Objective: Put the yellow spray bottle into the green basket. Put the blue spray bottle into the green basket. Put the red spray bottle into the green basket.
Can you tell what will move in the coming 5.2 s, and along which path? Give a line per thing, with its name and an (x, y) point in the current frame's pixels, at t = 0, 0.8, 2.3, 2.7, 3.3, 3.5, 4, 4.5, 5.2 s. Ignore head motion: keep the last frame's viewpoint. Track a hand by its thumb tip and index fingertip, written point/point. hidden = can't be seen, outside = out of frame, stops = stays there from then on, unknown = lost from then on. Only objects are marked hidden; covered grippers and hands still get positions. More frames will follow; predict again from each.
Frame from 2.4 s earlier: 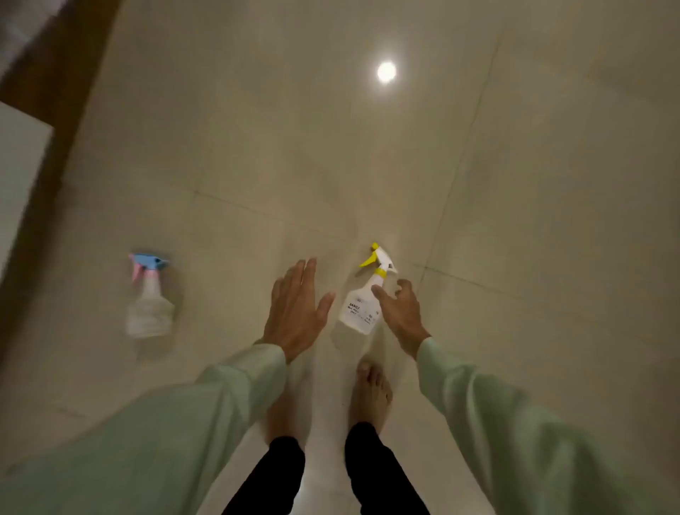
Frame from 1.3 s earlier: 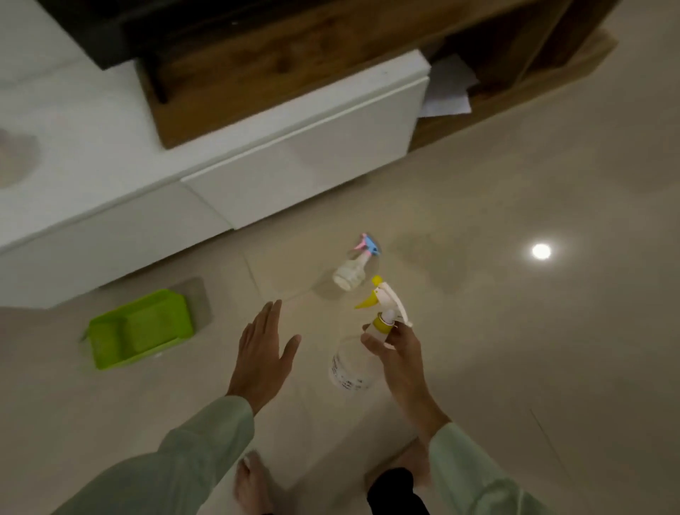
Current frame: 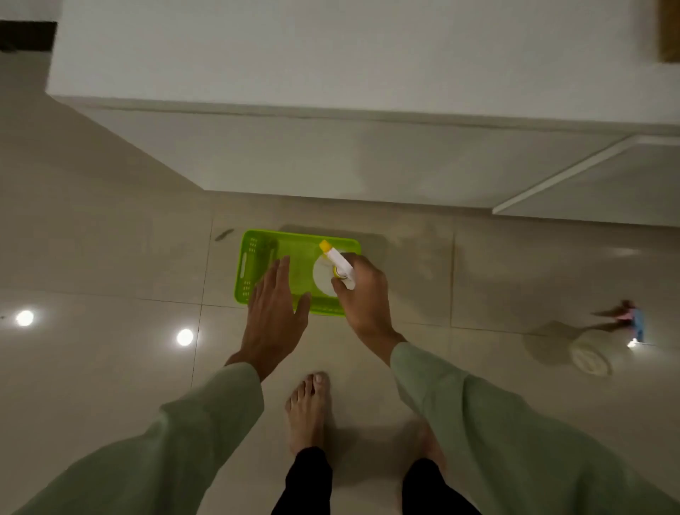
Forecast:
blue and pink spray bottle: (603, 345) (603, 345) (606, 343) outside (446, 310) (308, 295) (246, 253) (256, 250) (258, 251)
left hand: (307, 293)/(284, 254) (306, 300)/(296, 253) (622, 323)/(624, 289) outside (346, 321)/(324, 252) (232, 306)/(214, 246) (199, 264)/(190, 227) (203, 272)/(194, 234) outside
right hand: (339, 279)/(338, 266) (337, 290)/(368, 258) (620, 330)/(618, 335) outside (434, 314)/(458, 280) (297, 297)/(324, 272) (243, 259)/(251, 248) (255, 269)/(271, 237) outside

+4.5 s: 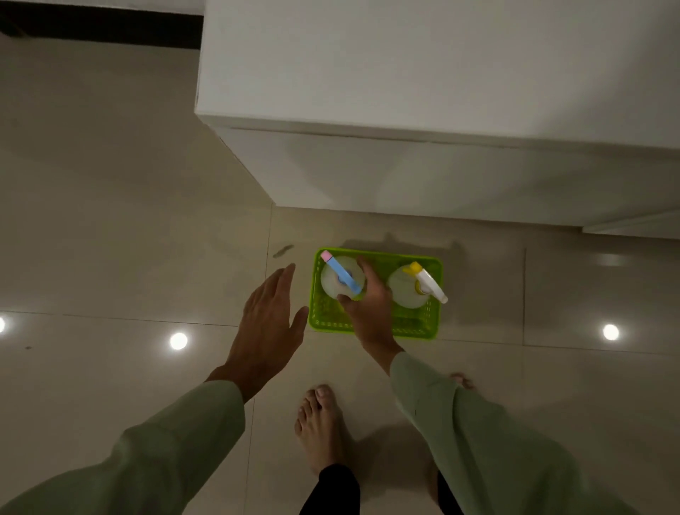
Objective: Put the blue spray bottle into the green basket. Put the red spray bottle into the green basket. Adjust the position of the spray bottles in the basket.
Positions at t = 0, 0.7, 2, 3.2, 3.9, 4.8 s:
spray bottle with red collar: outside outside (550, 124) (376, 309) (382, 311) (382, 311)
left hand: (306, 307)/(290, 264) (656, 21)/outside (432, 65)/outside (340, 324)/(329, 285) (353, 266)/(324, 260) (350, 268)/(335, 252)
right hand: (342, 296)/(357, 261) outside (593, 7)/outside (369, 322)/(380, 309) (416, 286)/(441, 262) (423, 273)/(433, 274)

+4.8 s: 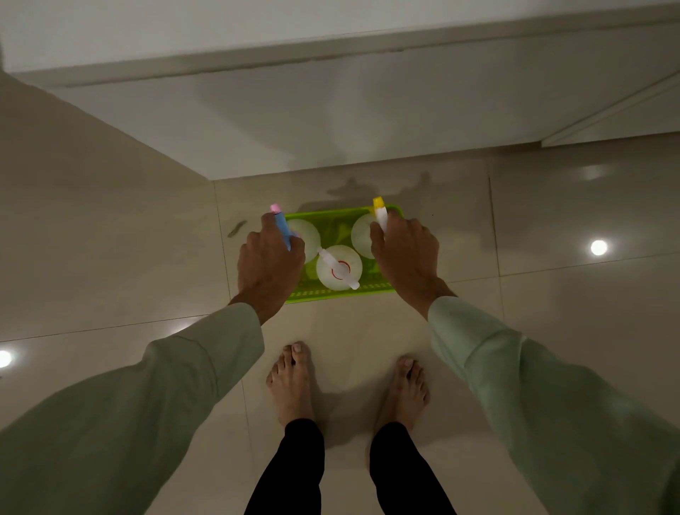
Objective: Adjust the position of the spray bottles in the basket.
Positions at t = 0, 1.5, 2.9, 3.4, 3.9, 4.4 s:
left hand: (295, 231)/(278, 217) (294, 244)/(267, 222) (300, 235)/(288, 237) (297, 232)/(287, 244) (296, 232)/(286, 248) (299, 234)/(287, 238)
right hand: (378, 221)/(390, 221) (336, 268)/(349, 276) (322, 279)/(349, 276) (375, 232)/(384, 223) (374, 229)/(379, 234) (371, 230)/(378, 231)

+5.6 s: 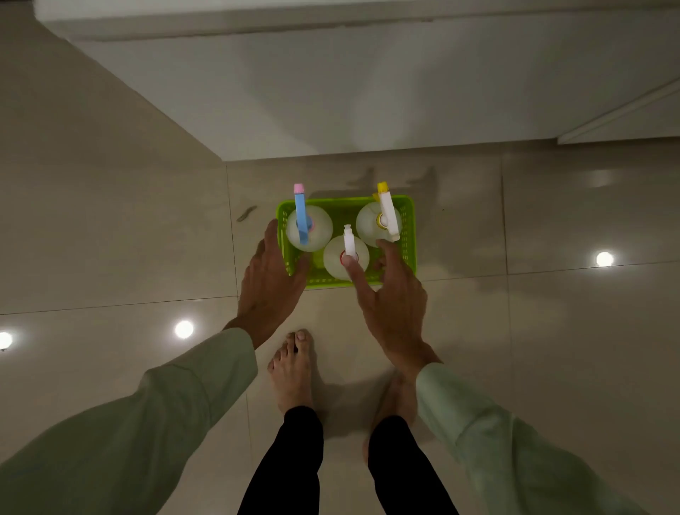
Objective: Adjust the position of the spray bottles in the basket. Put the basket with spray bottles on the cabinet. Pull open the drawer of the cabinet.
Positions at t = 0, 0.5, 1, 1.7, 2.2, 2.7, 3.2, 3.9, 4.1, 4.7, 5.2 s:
spray bottle with yellow trigger: (380, 221) (380, 221) (404, 217) outside outside outside stops
blue and pink spray bottle: (308, 225) (308, 225) (304, 219) outside outside outside stops
spray bottle with red collar: (346, 256) (346, 256) (355, 263) outside outside outside stops
green plastic basket: (346, 241) (346, 243) (357, 243) outside outside outside stops
white cabinet drawer: (388, 87) (388, 87) (388, 87) (388, 87) (388, 87) (388, 87) (393, 114) (454, 101) (463, 101) (467, 179) (456, 215)
left hand: (304, 253)/(278, 216) (294, 262)/(273, 240) (263, 267)/(275, 258) outside outside outside (290, 162)/(301, 167) (308, 186)/(316, 161) (345, 179)/(340, 113) (311, 325)/(352, 275) (370, 332)/(355, 257)
right hand: (350, 258)/(377, 242) (397, 258)/(405, 237) (439, 265)/(429, 256) outside outside outside (453, 132)/(395, 135) (443, 180)/(440, 166) (437, 157)/(442, 103) (484, 306)/(447, 264) (461, 348)/(456, 258)

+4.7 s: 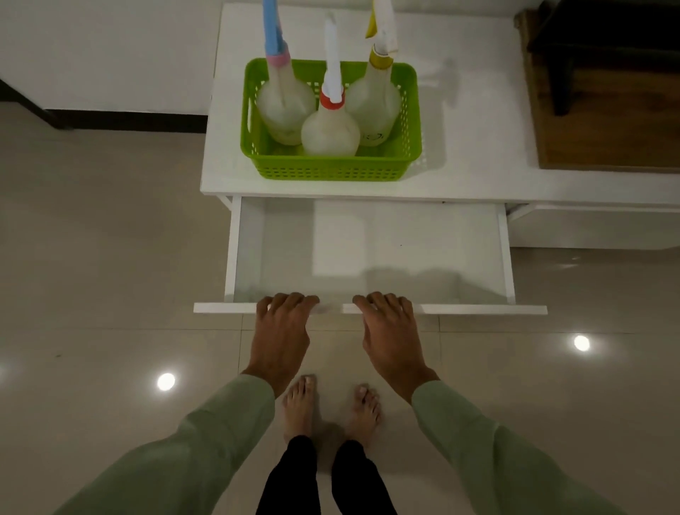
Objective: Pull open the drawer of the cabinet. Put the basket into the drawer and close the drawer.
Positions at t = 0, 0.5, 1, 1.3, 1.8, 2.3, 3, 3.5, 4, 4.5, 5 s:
spray bottle with yellow trigger: (376, 90) (376, 90) (376, 90) (377, 96) (404, 120) (425, 241) (391, 268) (393, 268) (393, 268) (393, 268) hidden
blue and pink spray bottle: (284, 93) (284, 93) (284, 93) (285, 97) (298, 120) (331, 239) (333, 267) (334, 267) (334, 267) (334, 267) hidden
spray bottle with red collar: (330, 122) (330, 122) (330, 122) (332, 126) (351, 157) (378, 280) (363, 295) (364, 296) (364, 296) (364, 296) hidden
green plastic basket: (330, 121) (330, 121) (330, 121) (332, 125) (350, 150) (377, 267) (362, 284) (364, 284) (364, 284) (364, 284) hidden
white cabinet drawer: (370, 263) (366, 279) (366, 279) (366, 279) (366, 279) (366, 279) (366, 279) (366, 279) (372, 277) (371, 253) (369, 218)
left hand: (291, 324)/(313, 302) (314, 320)/(312, 291) (276, 118)/(266, 89) (260, 135)/(253, 116) (256, 161)/(269, 137) (294, 283)/(297, 243) (309, 293)/(305, 275) (315, 297)/(296, 273) (347, 348)/(350, 327) (341, 294)/(339, 242) (339, 221)/(341, 186)
right hand: (376, 324)/(360, 302) (350, 330)/(353, 295) (400, 127)/(415, 100) (401, 138)/(405, 116) (442, 173)/(426, 147) (456, 281)/(450, 249) (414, 284)/(414, 274) (412, 291)/(427, 273) (401, 345)/(398, 329) (404, 297)/(402, 251) (407, 223)/(401, 185)

